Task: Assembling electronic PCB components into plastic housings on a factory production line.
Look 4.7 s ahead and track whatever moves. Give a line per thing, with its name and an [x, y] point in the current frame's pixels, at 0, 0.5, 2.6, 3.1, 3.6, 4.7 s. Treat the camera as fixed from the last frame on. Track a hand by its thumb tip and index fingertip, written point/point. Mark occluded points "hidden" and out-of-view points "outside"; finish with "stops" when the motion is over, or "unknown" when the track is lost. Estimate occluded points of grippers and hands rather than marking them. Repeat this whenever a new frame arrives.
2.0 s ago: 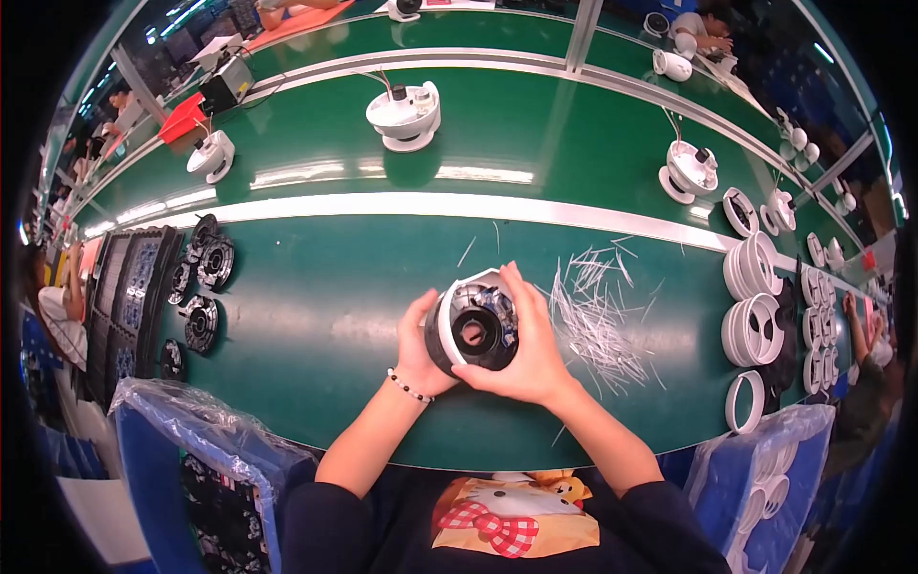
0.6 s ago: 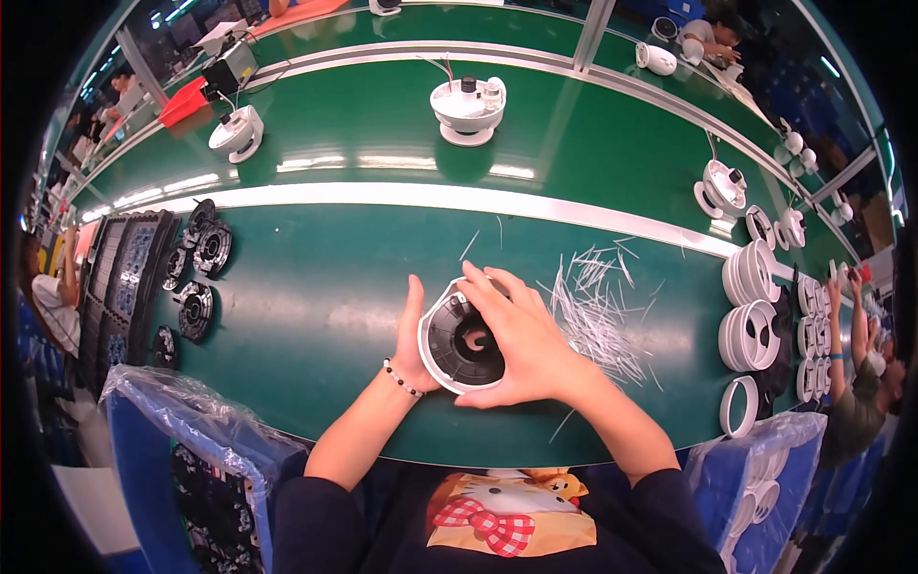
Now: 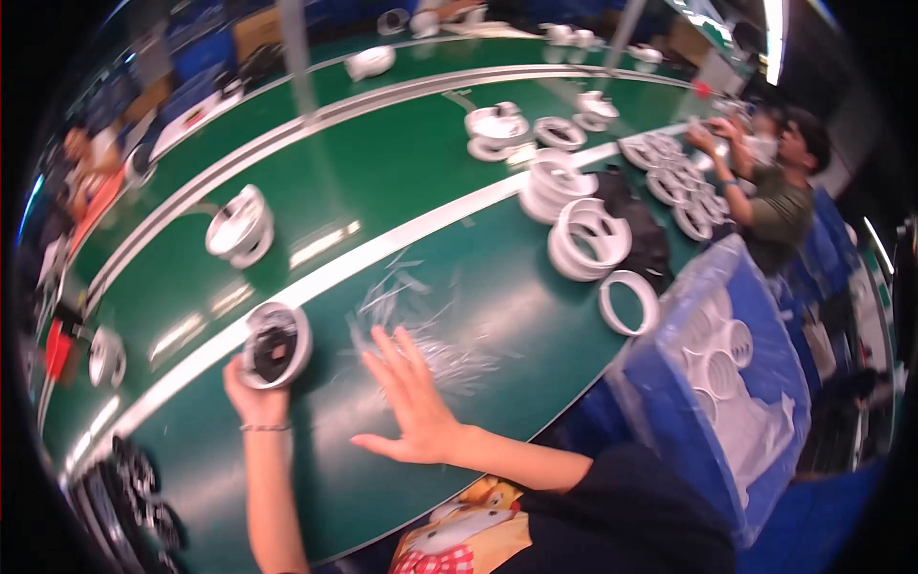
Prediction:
white plastic housing ring: [275, 344] [276, 278] [226, 266] [269, 246] stops
black disc with PCB: [273, 349] [275, 274] [227, 266] [273, 245] stops
white plastic housing ring: [628, 303] [628, 303] [621, 301] [421, 390] [353, 475] [335, 404]
black disc with PCB: [162, 525] [162, 525] [162, 525] [162, 525] [167, 527] [298, 451]
left hand: [238, 353]/[256, 331] [241, 282]/[267, 270] [241, 288]/[235, 290] [121, 512]/[117, 499] [169, 529]/[151, 522] [294, 438]/[273, 420]
right hand: [358, 435]/[368, 354] [541, 350]/[545, 323] [604, 316]/[610, 299] [456, 428]/[454, 428] [390, 509]/[337, 484] [356, 441]/[348, 349]

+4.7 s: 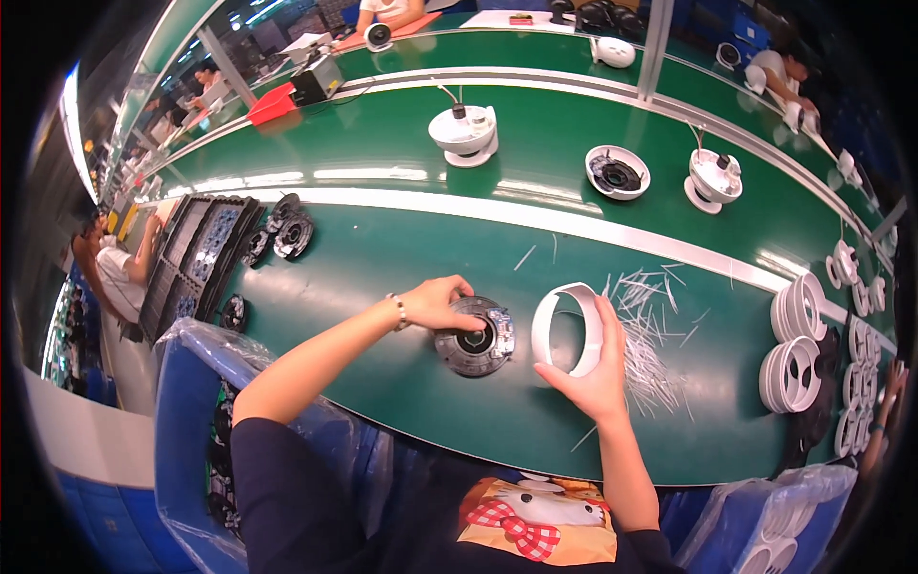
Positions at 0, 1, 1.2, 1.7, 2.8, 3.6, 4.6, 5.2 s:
white plastic housing ring: [568, 331] [561, 318] [559, 322] [541, 322] [505, 154] [632, 168] stops
black disc with PCB: [475, 336] [545, 333] [542, 323] [538, 318] [502, 157] [631, 169] stops
white plastic housing ring: [798, 373] [798, 373] [798, 373] [798, 373] [799, 388] [706, 353] [519, 383] [537, 331]
black disc with PCB: [293, 238] [293, 238] [293, 238] [293, 238] [293, 238] [400, 262] [503, 266] [537, 329]
left hand: [477, 324]/[467, 295] [520, 284]/[572, 291] [509, 276]/[564, 282] [475, 282]/[556, 283] [471, 154]/[460, 153] [385, 245]/[357, 246] [482, 271]/[477, 259] [501, 280]/[552, 292]
right hand: [541, 370]/[603, 300] [541, 358]/[612, 271] [539, 357]/[613, 281] [508, 362]/[588, 279] [787, 391]/[790, 391] [669, 421]/[668, 418] [509, 419]/[536, 324] [513, 365]/[588, 286]

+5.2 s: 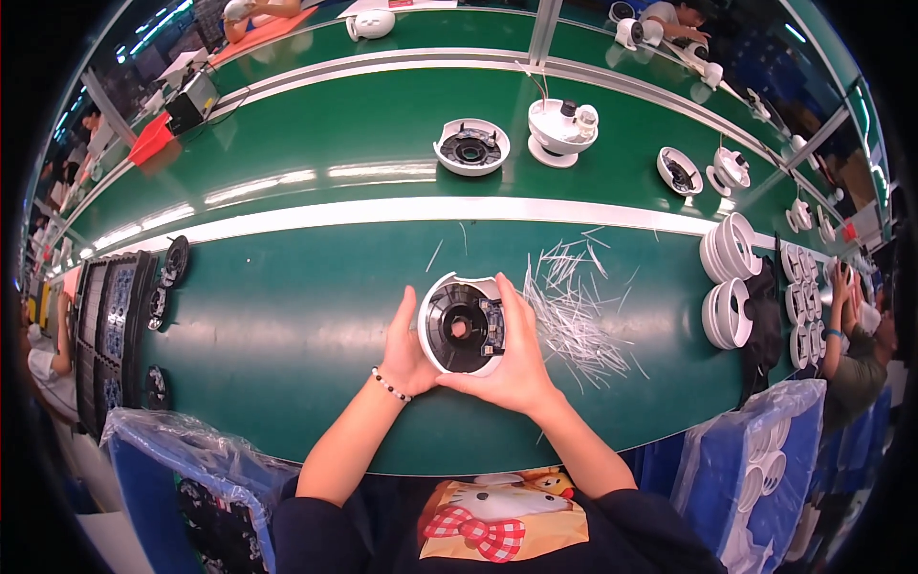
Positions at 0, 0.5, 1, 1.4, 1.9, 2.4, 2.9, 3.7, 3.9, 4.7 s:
white plastic housing ring: [463, 327] [448, 328] [441, 294] [378, 164] [619, 167] stops
black disc with PCB: [463, 327] [448, 330] [444, 295] [380, 162] [618, 169] stops
white plastic housing ring: [733, 313] [733, 313] [733, 313] [726, 299] [747, 322] [679, 325] [469, 390] [491, 303] [464, 311] [451, 333]
black disc with PCB: [176, 260] [176, 260] [176, 260] [176, 260] [169, 269] [204, 267] [303, 301] [430, 294] [450, 309] [451, 334]
left hand: [414, 288]/[472, 288] [399, 293]/[456, 288] [397, 270]/[430, 253] [343, 159]/[358, 156] [186, 259]/[166, 246] [227, 262]/[219, 258] [293, 291]/[285, 263] [414, 280]/[417, 260] [419, 293]/[449, 276] [387, 289]/[461, 285]
right hand: [450, 376]/[511, 275] [437, 380]/[490, 274] [443, 361]/[512, 274] [691, 310]/[725, 287] [730, 329]/[727, 321] [646, 370]/[649, 352] [475, 447]/[468, 428] [471, 361]/[539, 271] [451, 364]/[518, 269] [459, 391]/[469, 275]

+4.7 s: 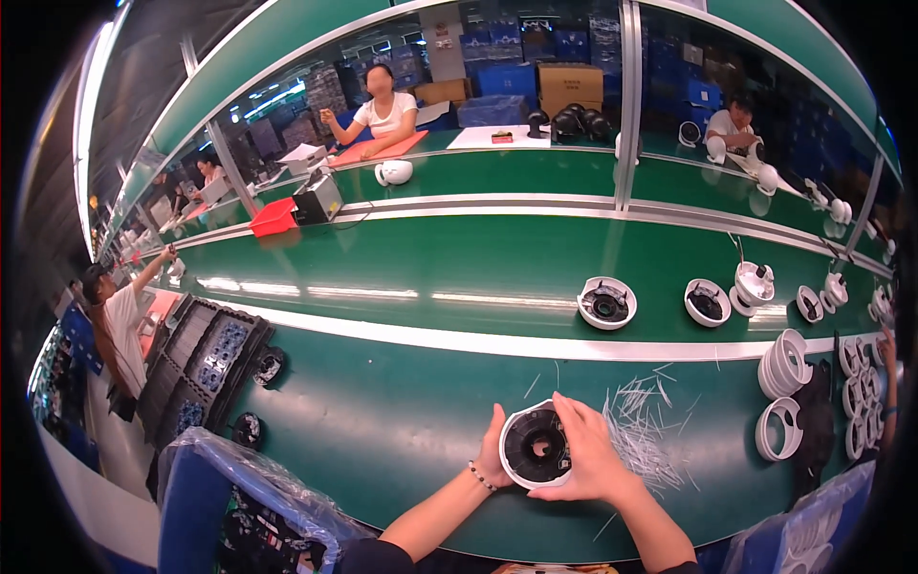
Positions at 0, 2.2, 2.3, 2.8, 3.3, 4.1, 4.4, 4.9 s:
white plastic housing ring: [539, 446] [651, 319] stops
black disc with PCB: [539, 446] [651, 320] stops
white plastic housing ring: [780, 428] hidden [668, 443] [527, 484] [534, 485] [564, 433] [560, 435] [549, 440]
black disc with PCB: [270, 366] [302, 373] [343, 372] [398, 382] [478, 374] [552, 432] stops
left hand: [497, 402]/[555, 407] [325, 366]/[320, 367] [355, 361]/[346, 367] [396, 377]/[369, 360] [466, 358]/[461, 350] [512, 408]/[555, 403] [523, 407]/[556, 401] [500, 400]/[560, 407]

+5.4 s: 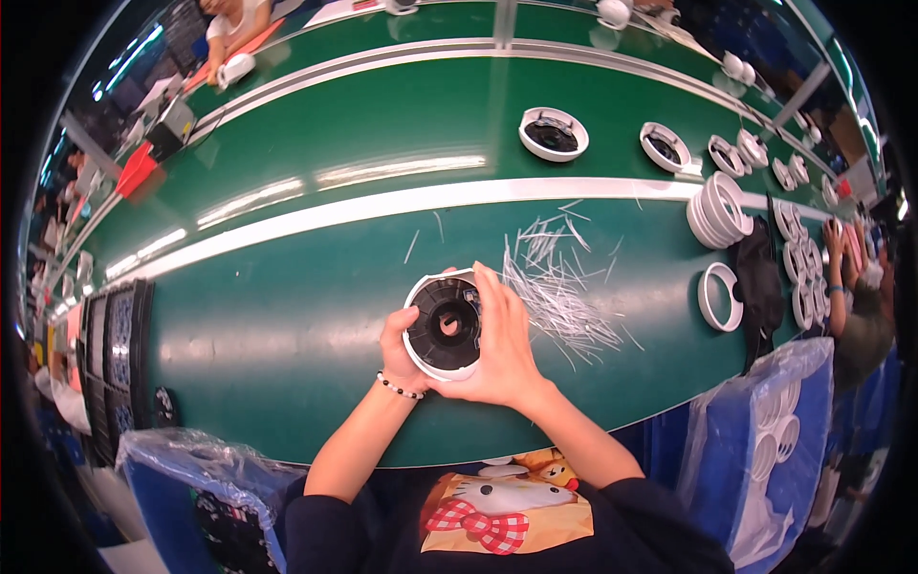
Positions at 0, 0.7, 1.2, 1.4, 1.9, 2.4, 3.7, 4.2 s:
white plastic housing ring: [448, 324] [365, 154] stops
black disc with PCB: [448, 324] [361, 157] stops
white plastic housing ring: [720, 297] [712, 286] [710, 283] [589, 290] [438, 372] [459, 357] [446, 307] [452, 308]
black disc with PCB: [165, 408] [165, 408] [165, 412] [195, 359] [327, 318] [377, 286] [447, 310] [453, 313]
left hand: [409, 300]/[458, 275] [342, 151]/[332, 155] [187, 378]/[177, 380] [224, 374]/[208, 373] [323, 322]/[295, 298] [359, 278]/[353, 263] [400, 276]/[454, 266] [404, 297]/[453, 268]
right hand: [439, 373]/[485, 267] [700, 311]/[712, 299] [707, 309]/[715, 301] [607, 357]/[606, 351] [448, 424]/[450, 334] [446, 397]/[474, 306] [438, 361]/[475, 257] [435, 358]/[505, 258]

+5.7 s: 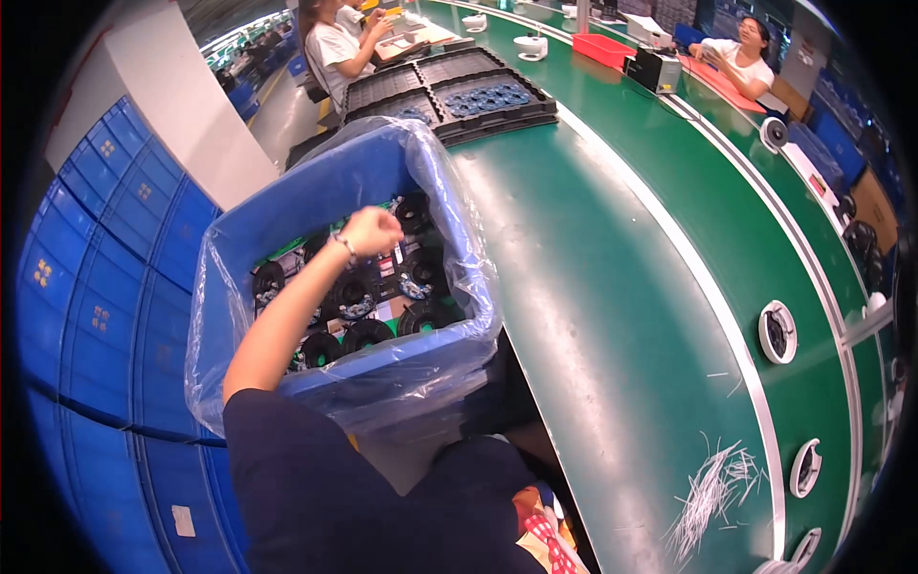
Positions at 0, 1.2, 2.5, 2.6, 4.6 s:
black disc with PCB: hidden [488, 131] [627, 243] stops
black disc with PCB: hidden [416, 212] [599, 289] stops
left hand: [401, 233]/[395, 231] [466, 141]/[458, 154] [406, 218]/[384, 210] [406, 219]/[384, 210] [514, 100]/[507, 92]
right hand: outside outside/[610, 535] [567, 469]/[584, 447] [567, 469]/[585, 447] [552, 461]/[571, 447]

